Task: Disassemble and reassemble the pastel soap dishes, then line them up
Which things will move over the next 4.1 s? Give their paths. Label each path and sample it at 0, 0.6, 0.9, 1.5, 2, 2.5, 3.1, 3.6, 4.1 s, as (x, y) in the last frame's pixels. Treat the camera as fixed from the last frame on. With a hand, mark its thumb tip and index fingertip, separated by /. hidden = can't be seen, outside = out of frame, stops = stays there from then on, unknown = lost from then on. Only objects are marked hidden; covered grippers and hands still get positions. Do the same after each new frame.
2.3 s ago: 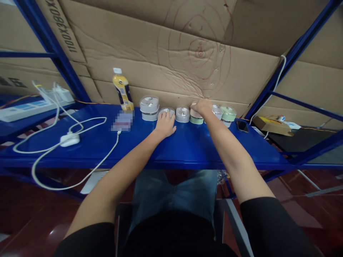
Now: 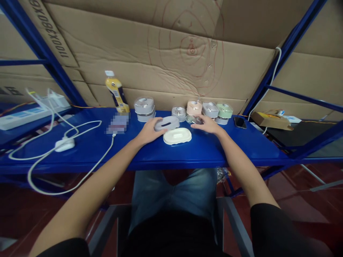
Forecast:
gray soap dish: (167, 124) (176, 131) (176, 131) (160, 126) (164, 114) stops
gray soap dish: (144, 106) (144, 106) (144, 106) (144, 106) (144, 106) (145, 103) (179, 130) (180, 128) (175, 126)
left hand: (167, 130)/(164, 120) (178, 143)/(174, 119) (178, 143)/(175, 120) (167, 133)/(151, 125) (164, 117)/(159, 112) (153, 108)/(139, 99) (178, 142)/(179, 120) (176, 135)/(178, 130) (173, 133)/(171, 119)
right hand: (191, 126)/(192, 117) (177, 143)/(172, 123) (177, 143)/(171, 123) (181, 135)/(181, 119) (180, 133)/(181, 123) (181, 130)/(183, 122) (177, 141)/(175, 120) (192, 118)/(195, 111) (189, 127)/(190, 114)

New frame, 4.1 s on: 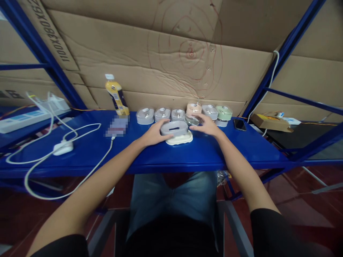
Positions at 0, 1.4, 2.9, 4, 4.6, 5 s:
gray soap dish: (174, 128) (178, 108) stops
gray soap dish: (145, 116) (145, 116) (179, 133) (173, 129) (179, 133) (179, 134)
left hand: (173, 136)/(171, 121) (184, 110)/(171, 104) (178, 145)/(176, 122) (173, 136)/(168, 119) (180, 146)/(177, 121) (178, 146)/(178, 126)
right hand: (189, 129)/(189, 117) (201, 110)/(198, 115) (180, 141)/(176, 125) (189, 133)/(187, 117) (182, 141)/(175, 125) (184, 143)/(177, 125)

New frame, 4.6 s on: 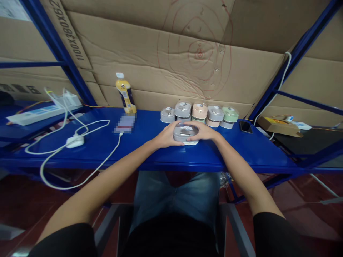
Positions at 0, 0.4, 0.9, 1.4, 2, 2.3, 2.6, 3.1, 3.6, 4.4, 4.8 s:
gray soap dish: (168, 114) (168, 114) (168, 114) (170, 119) (153, 119) stops
gray soap dish: (183, 109) (183, 109) (183, 109) (183, 109) (168, 108) stops
gray soap dish: (185, 132) (185, 133) (166, 105) (169, 108) (152, 107) stops
gray soap dish: (183, 119) (183, 119) (183, 119) (183, 119) (168, 119) stops
peach soap dish: (199, 111) (199, 111) (199, 111) (199, 111) (184, 109) stops
green soap dish: (199, 121) (199, 121) (199, 121) (199, 121) (183, 121) stops
gray soap dish: (215, 113) (215, 113) (215, 113) (215, 113) (200, 111) stops
peach soap dish: (213, 124) (213, 124) (213, 124) (213, 124) (198, 122) stops
green soap dish: (230, 114) (230, 114) (228, 113) (227, 113) (214, 111) (216, 111) (203, 111) (184, 134) stops
gray soap dish: (227, 124) (227, 124) (227, 124) (226, 124) (212, 123) (213, 119) stops
left hand: (184, 145)/(183, 121) (182, 145)/(184, 126) (172, 108)/(158, 103) (167, 104)/(162, 103) (150, 105)/(144, 102) (148, 101)/(139, 99) (181, 126)/(179, 107) (184, 147)/(185, 124) (185, 143)/(187, 137) (184, 142)/(182, 123) (187, 147)/(186, 122)
right hand: (187, 141)/(181, 124) (188, 143)/(183, 125) (234, 107)/(238, 106) (235, 108)/(231, 109) (208, 117)/(219, 106) (212, 115)/(220, 107) (208, 118)/(207, 105) (183, 146)/(180, 125) (203, 126)/(202, 118) (197, 131)/(195, 117) (185, 142)/(181, 126)

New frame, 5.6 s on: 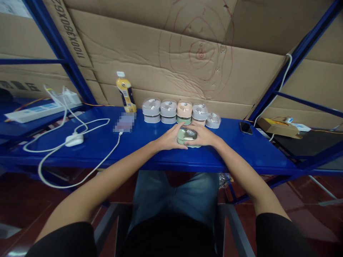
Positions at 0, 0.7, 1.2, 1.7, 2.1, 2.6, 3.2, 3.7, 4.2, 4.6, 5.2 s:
green soap dish: (188, 136) (208, 139) (226, 123) stops
gray soap dish: (213, 121) (213, 121) (213, 121) (211, 120) (215, 135) (184, 136) (174, 126) (186, 132) (185, 136) (212, 134) (211, 119)
left hand: (188, 150)/(187, 123) (186, 144)/(186, 127) (186, 143)/(186, 131) (186, 143)/(186, 132) (187, 146)/(186, 127) (184, 144)/(186, 131) (173, 128)/(170, 130) (186, 146)/(183, 120) (184, 147)/(183, 123) (184, 141)/(184, 129) (184, 141)/(184, 131)
right hand: (184, 145)/(180, 128) (208, 149)/(209, 134) (221, 128)/(232, 123) (211, 131)/(211, 119) (208, 136)/(216, 129) (192, 131)/(194, 119) (202, 138)/(204, 128) (185, 144)/(179, 126) (185, 146)/(182, 129) (214, 143)/(217, 132) (206, 118)/(211, 113)

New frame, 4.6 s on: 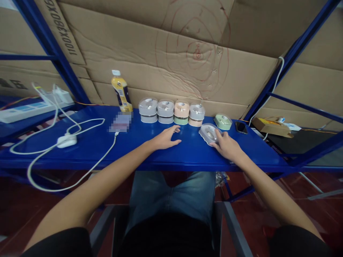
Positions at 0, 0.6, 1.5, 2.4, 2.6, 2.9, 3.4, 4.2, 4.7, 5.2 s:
gray soap dish: (197, 111) (197, 111) (182, 132) (176, 124) (171, 125) (179, 130) (181, 133) (185, 130) (223, 114) (225, 115)
gray soap dish: (209, 133) (208, 119) (210, 119) stops
left hand: (181, 141)/(181, 129) (181, 141)/(181, 131) (177, 142)/(178, 122) (173, 131)/(173, 129) (170, 129)/(167, 127) (181, 140)/(177, 120) (182, 145)/(178, 122) (179, 140)/(175, 121) (179, 135)/(175, 121) (179, 136)/(175, 123)
right hand: (210, 143)/(214, 132) (203, 118)/(207, 113) (190, 144)/(182, 125) (196, 126)/(196, 116) (195, 134)/(194, 121) (188, 136)/(185, 118) (180, 145)/(174, 127) (188, 139)/(184, 121) (219, 116)/(230, 113) (194, 122)/(196, 112)

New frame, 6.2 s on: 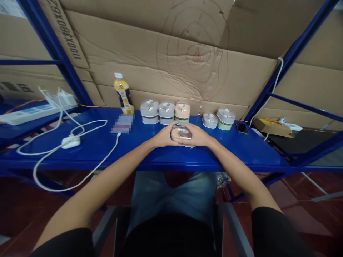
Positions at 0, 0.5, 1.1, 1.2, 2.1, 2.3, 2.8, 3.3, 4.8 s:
peach soap dish: (182, 110) (182, 110) (182, 110) (182, 110) (182, 110) (182, 110) (183, 110) (190, 125) (176, 125)
peach soap dish: (182, 133) (185, 133) (183, 133) (184, 132) (196, 129) (197, 128) (196, 120) (197, 116) (197, 116)
left hand: (182, 146)/(181, 123) (182, 140)/(183, 135) (183, 142)/(180, 123) (184, 144)/(180, 123) (178, 132)/(179, 120) (183, 126)/(187, 113) (186, 118)/(190, 110) (183, 128)/(191, 119) (173, 131)/(172, 128)
right hand: (179, 143)/(178, 126) (196, 127)/(198, 119) (189, 137)/(188, 120) (186, 141)/(182, 124) unknown

